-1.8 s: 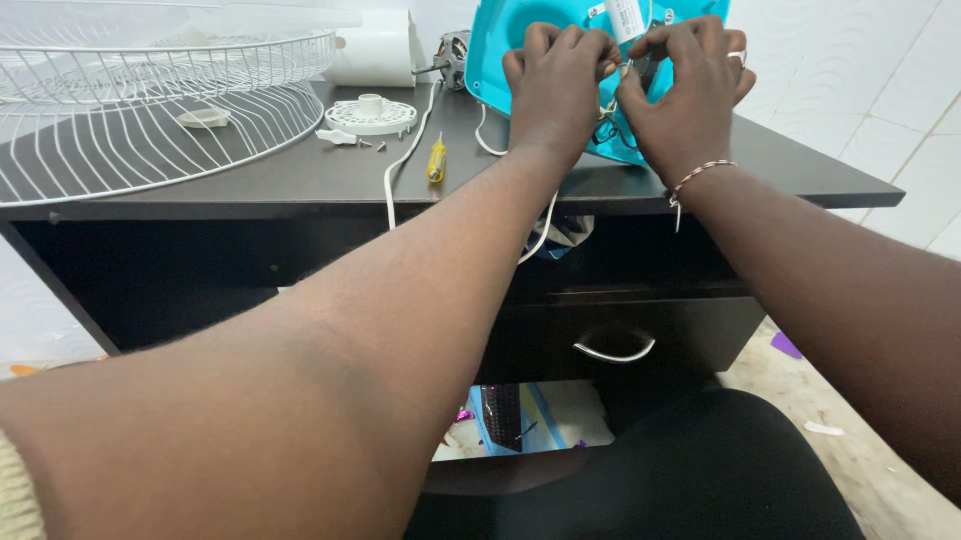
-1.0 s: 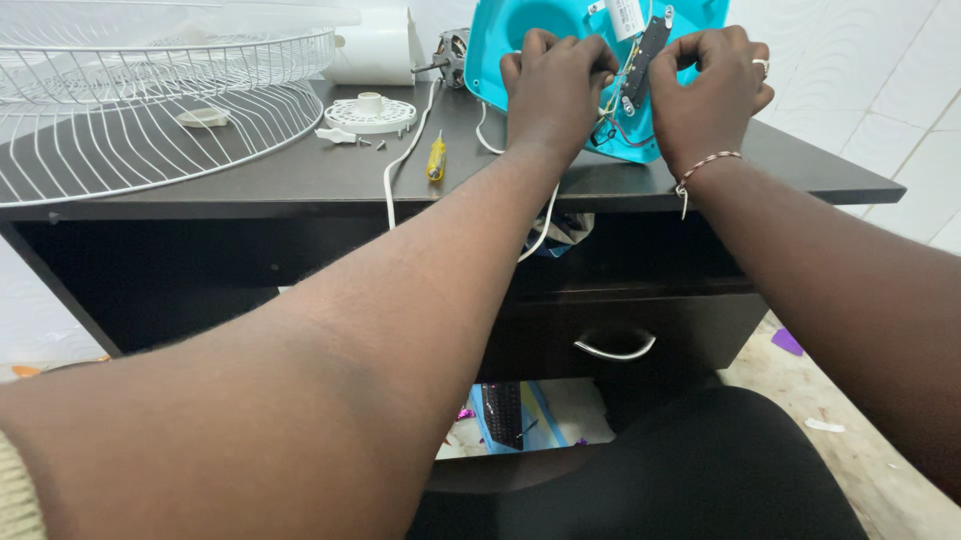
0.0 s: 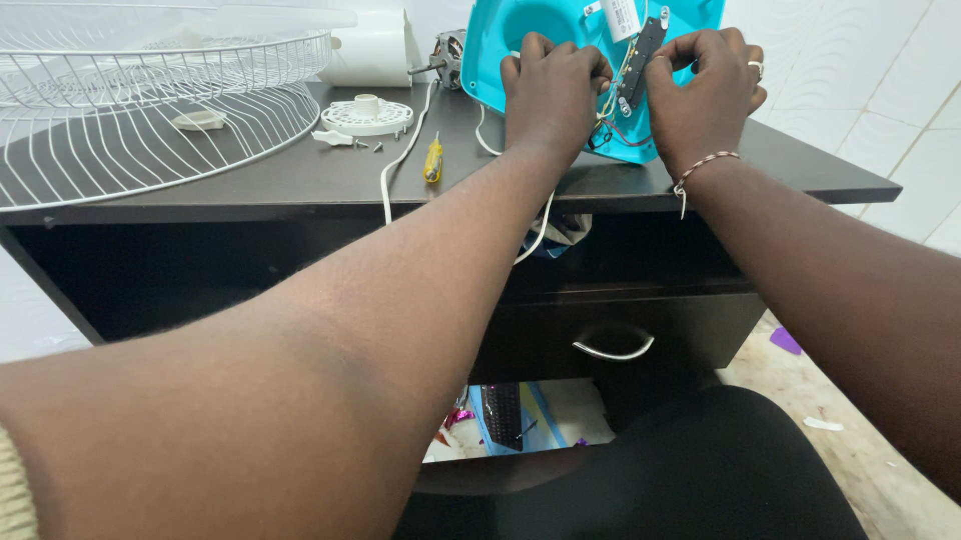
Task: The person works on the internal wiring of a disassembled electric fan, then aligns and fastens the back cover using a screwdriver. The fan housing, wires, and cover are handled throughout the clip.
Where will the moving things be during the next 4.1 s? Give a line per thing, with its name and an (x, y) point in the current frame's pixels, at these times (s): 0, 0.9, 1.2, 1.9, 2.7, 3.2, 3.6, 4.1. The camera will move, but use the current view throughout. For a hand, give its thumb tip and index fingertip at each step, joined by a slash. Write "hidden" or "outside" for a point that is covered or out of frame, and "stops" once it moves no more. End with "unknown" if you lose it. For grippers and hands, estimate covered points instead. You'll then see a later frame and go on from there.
right hand: (662, 66)/(666, 71) (662, 70)/(666, 70) (664, 74)/(668, 72) (664, 84)/(665, 71) stops

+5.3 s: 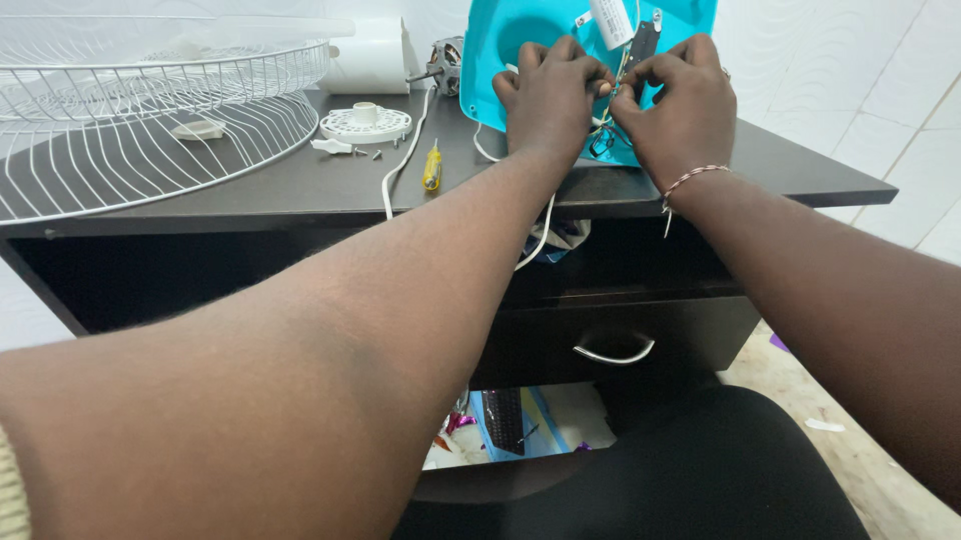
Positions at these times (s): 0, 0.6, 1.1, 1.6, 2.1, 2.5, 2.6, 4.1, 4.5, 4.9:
right hand: (622, 94)/(634, 92) (624, 92)/(632, 87) (617, 95)/(628, 97) (611, 91)/(613, 86) (659, 72)/(659, 78) (649, 71)/(654, 74) (650, 72)/(654, 74) stops

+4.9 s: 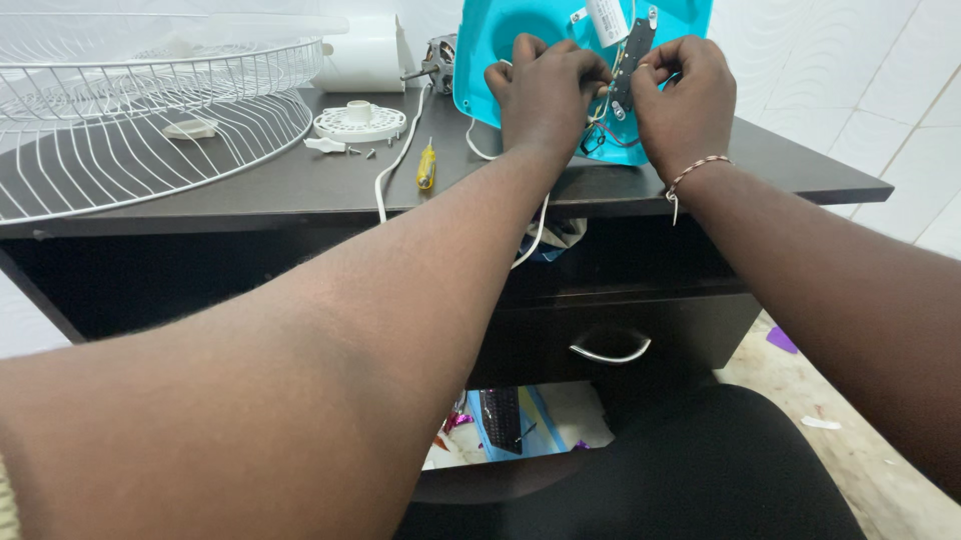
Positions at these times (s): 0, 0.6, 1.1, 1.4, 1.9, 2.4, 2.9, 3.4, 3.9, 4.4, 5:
bunch of thin fan wires: (601, 110) (603, 109) (603, 110) (592, 115) (592, 115) (614, 86) (612, 69) (595, 69) (599, 84) (595, 114) (598, 113)
left hand: (600, 86)/(604, 81) (602, 99)/(602, 79) (597, 92)/(592, 79) (562, 64)/(569, 41) (563, 89)/(565, 72) (612, 134)/(607, 116) (609, 88)/(599, 77) (595, 69)/(583, 40) (602, 80)/(590, 48) (604, 92)/(594, 59) (612, 81)/(601, 73)
right hand: (652, 72)/(653, 72) (648, 72)/(652, 72) (648, 71)/(652, 72) (657, 64)/(658, 64) (681, 64)/(682, 50) (704, 51)/(707, 53) (694, 57)/(697, 52) (693, 59)/(694, 55) (695, 61)/(695, 52) (651, 80)/(647, 59) (623, 71)/(621, 68)

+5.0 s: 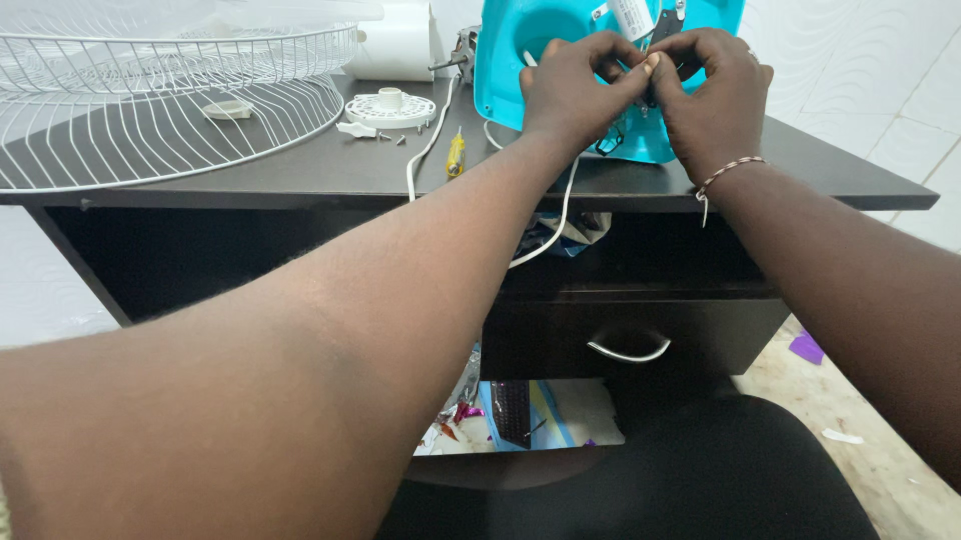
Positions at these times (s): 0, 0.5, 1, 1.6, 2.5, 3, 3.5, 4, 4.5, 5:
left hand: (646, 77)/(635, 68) (635, 73)/(624, 71) (634, 70)/(629, 74) (635, 81)/(631, 75) (635, 59)/(638, 48) (633, 71)/(638, 70) (638, 75)/(635, 71) (637, 66)/(638, 67) (645, 71)/(641, 69) (647, 73)/(645, 66)
right hand: (658, 67)/(656, 63) (692, 50)/(692, 57) (689, 58)/(686, 63) (684, 57)/(685, 62) (689, 57)/(689, 54) stops

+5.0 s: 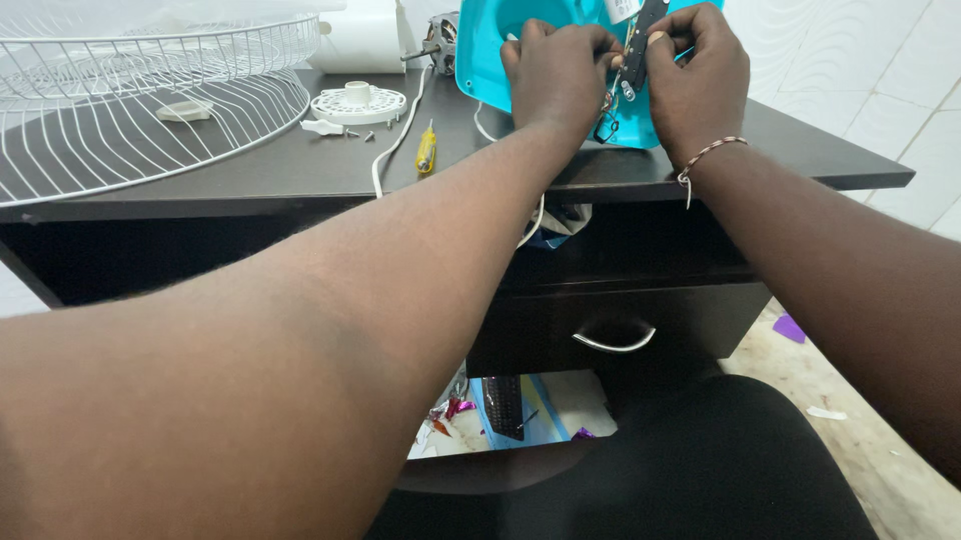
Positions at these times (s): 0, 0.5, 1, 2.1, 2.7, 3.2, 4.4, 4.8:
bunch of thin fan wires: (611, 91) (611, 88) (611, 88) (601, 114) (605, 78) (612, 65) (606, 88) (608, 96)
left hand: (618, 60)/(615, 53) (611, 54)/(605, 24) (608, 51)/(601, 13) (623, 54)/(595, 73) (634, 85)/(610, 85) (630, 63)/(608, 72) (600, 37)/(589, 32) (608, 54)/(616, 22)
right hand: (664, 40)/(660, 37) (661, 42)/(657, 39) (659, 43)/(658, 35) (646, 46)/(651, 39) (669, 38)/(651, 46) (648, 53)/(665, 13) (635, 45)/(637, 44) (627, 47)/(637, 40)

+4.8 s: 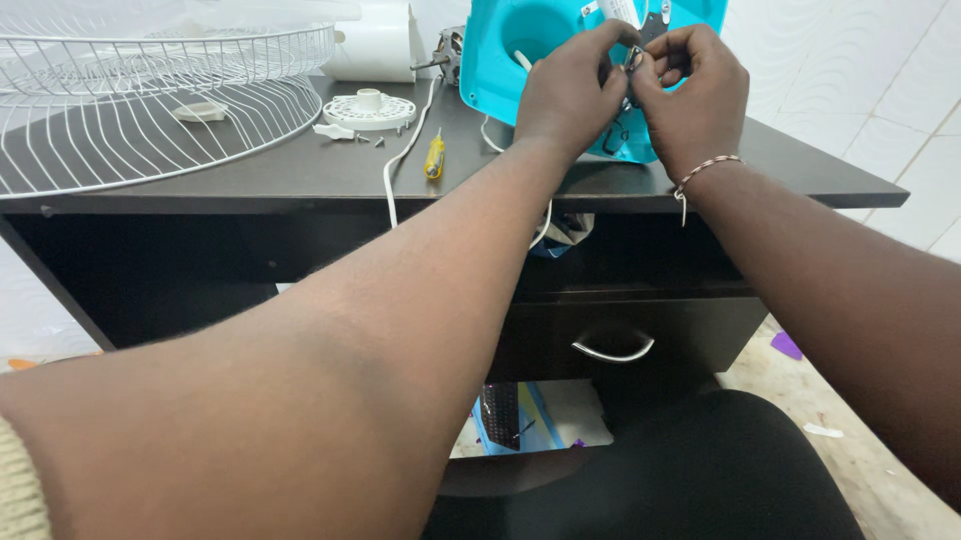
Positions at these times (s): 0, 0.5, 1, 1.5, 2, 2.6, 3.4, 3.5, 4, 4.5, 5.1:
bunch of thin fan wires: (620, 111) (624, 117) (623, 91) (615, 118) (607, 120) (602, 116) (601, 117) (602, 117) (604, 119) (606, 122) hidden
left hand: (621, 71)/(630, 39) (625, 65)/(615, 57) (645, 90)/(622, 63) (632, 64)/(629, 55) (632, 55)/(619, 54) (617, 58)/(600, 60) (619, 58)/(602, 61) (618, 58)/(601, 59) (617, 39)/(603, 47) (623, 42)/(614, 45) (637, 53)/(629, 55)
right hand: (641, 64)/(650, 58) (643, 64)/(639, 59) (642, 62)/(663, 44) (663, 56)/(692, 24) (666, 62)/(730, 22) (678, 74)/(718, 29) (679, 71)/(714, 27) (677, 71)/(714, 28) (653, 68)/(681, 26) (649, 55)/(648, 51) (663, 53)/(661, 60)

